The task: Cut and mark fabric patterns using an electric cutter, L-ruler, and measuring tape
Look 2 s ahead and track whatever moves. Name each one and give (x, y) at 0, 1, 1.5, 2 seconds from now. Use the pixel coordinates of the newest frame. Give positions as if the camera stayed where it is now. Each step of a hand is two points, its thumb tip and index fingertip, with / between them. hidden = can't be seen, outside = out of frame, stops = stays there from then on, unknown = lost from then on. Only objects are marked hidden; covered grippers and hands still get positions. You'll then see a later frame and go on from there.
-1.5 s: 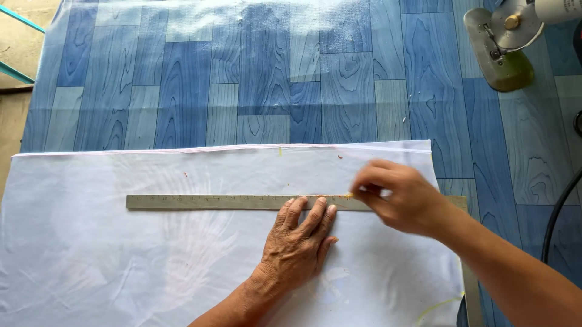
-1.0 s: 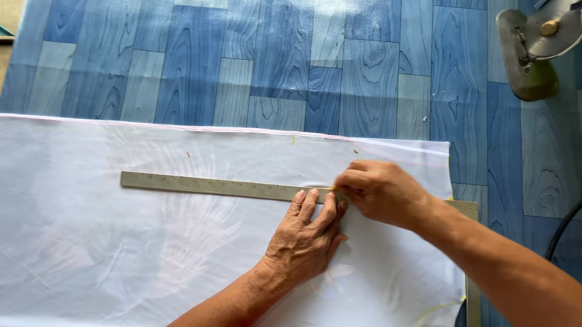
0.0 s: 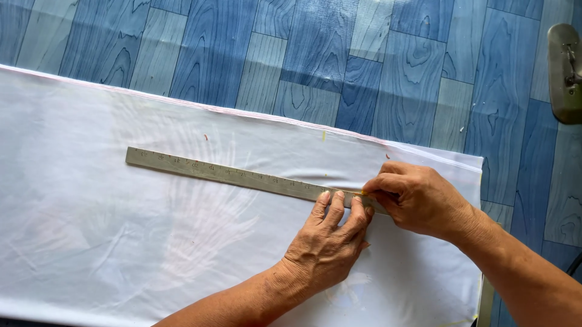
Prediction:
metal L-ruler: (305, 191) (357, 202) (361, 181) outside
yellow tailor's chalk: (363, 193) (469, 166) hidden hidden
left hand: (367, 240)/(370, 205) (333, 207)/(353, 200) (331, 194)/(365, 163) (305, 287)/(331, 259)
right hand: (372, 191)/(364, 192) (473, 161)/(471, 147) unknown

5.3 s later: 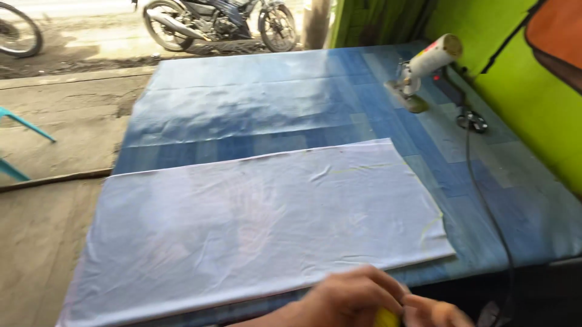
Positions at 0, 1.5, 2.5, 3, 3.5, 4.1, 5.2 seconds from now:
yellow measuring tape: (387, 318) (408, 224) (339, 206) (339, 206) (346, 204) (361, 200) (385, 169)
left hand: outside/(399, 313) (353, 189)/(366, 188) (308, 174)/(310, 168) (309, 179)/(312, 166) (311, 173)/(314, 164) (324, 171)/(313, 166) (328, 179)/(334, 165)

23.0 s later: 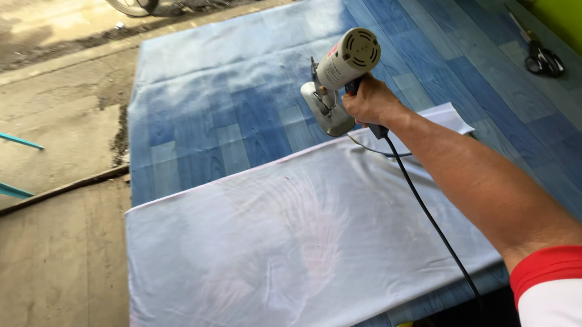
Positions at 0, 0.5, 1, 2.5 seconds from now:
electric rotary fabric cutter: (340, 74) (355, 45) outside outside
small white fabric offcut: (442, 121) (442, 121) (442, 121) (407, 125)
right hand: (343, 96)/(353, 96) (352, 79)/(372, 88) (563, 13)/(558, 6) (503, 26)/(510, 18)

